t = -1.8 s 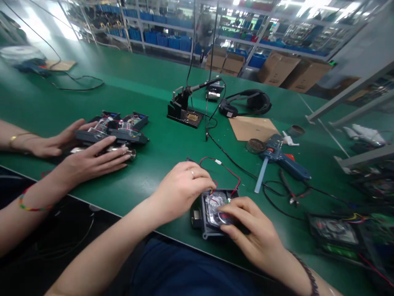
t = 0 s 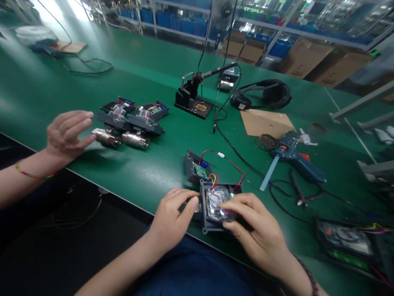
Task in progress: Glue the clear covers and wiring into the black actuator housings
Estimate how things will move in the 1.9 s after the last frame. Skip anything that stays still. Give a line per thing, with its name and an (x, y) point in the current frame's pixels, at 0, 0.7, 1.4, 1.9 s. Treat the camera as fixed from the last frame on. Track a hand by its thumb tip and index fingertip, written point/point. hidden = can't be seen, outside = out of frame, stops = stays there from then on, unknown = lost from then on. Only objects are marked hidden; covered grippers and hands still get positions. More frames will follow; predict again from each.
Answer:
black actuator housing with wired lid and clear cover: (217, 204) (220, 211) (224, 214) (224, 222)
left hand: (195, 197)/(200, 202) (223, 213)/(226, 208) (233, 226)/(234, 210) (234, 249)/(230, 214)
right hand: (228, 220)/(220, 210) (230, 204)/(235, 181) (234, 216)/(232, 187) (237, 237)/(228, 206)

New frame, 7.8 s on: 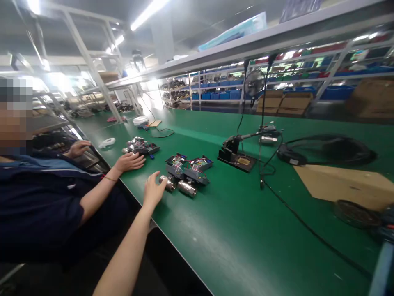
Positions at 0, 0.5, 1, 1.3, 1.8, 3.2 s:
black actuator housing with wired lid and clear cover: (193, 175) (195, 175) (263, 281) outside outside outside
left hand: (165, 179)/(162, 174) (193, 190)/(189, 178) (240, 264)/(230, 240) outside/(273, 263) outside/(259, 249) outside/(260, 250)

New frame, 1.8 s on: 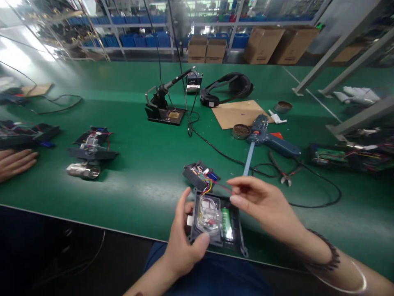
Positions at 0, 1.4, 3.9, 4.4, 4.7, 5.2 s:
black actuator housing with wired lid and clear cover: (215, 220) (212, 216) (215, 215) (224, 217) (217, 217) (211, 212)
left hand: (207, 229)/(186, 189) (212, 243)/(187, 190) (224, 249)/(191, 190) (220, 230)/(202, 196) (224, 246)/(192, 194) (194, 186)/(192, 192)
right hand: (228, 192)/(224, 183) (250, 168)/(248, 163) unknown

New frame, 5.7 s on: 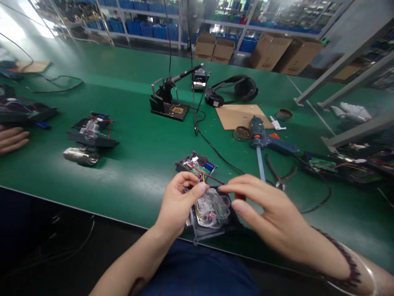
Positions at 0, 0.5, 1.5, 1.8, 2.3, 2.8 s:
black actuator housing with wired lid and clear cover: (211, 210) (205, 216) (211, 224) (211, 224) (217, 224) (215, 226)
left hand: (211, 185)/(194, 183) (191, 188)/(197, 184) (209, 217)/(213, 210) (208, 218)/(212, 213) (209, 221)/(214, 217) (215, 224)/(219, 217)
right hand: (233, 200)/(220, 196) (215, 233)/(204, 223) (221, 207)/(207, 209) (215, 205)/(206, 208) (230, 205)/(232, 182) (218, 211)/(220, 192)

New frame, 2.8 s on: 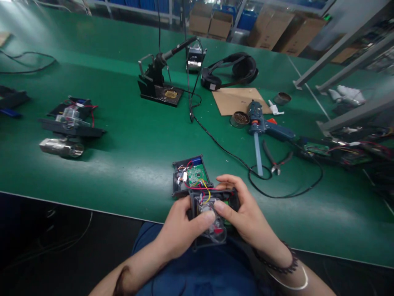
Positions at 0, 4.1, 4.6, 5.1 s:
black actuator housing with wired lid and clear cover: (71, 125) (71, 125) (71, 125) (164, 160)

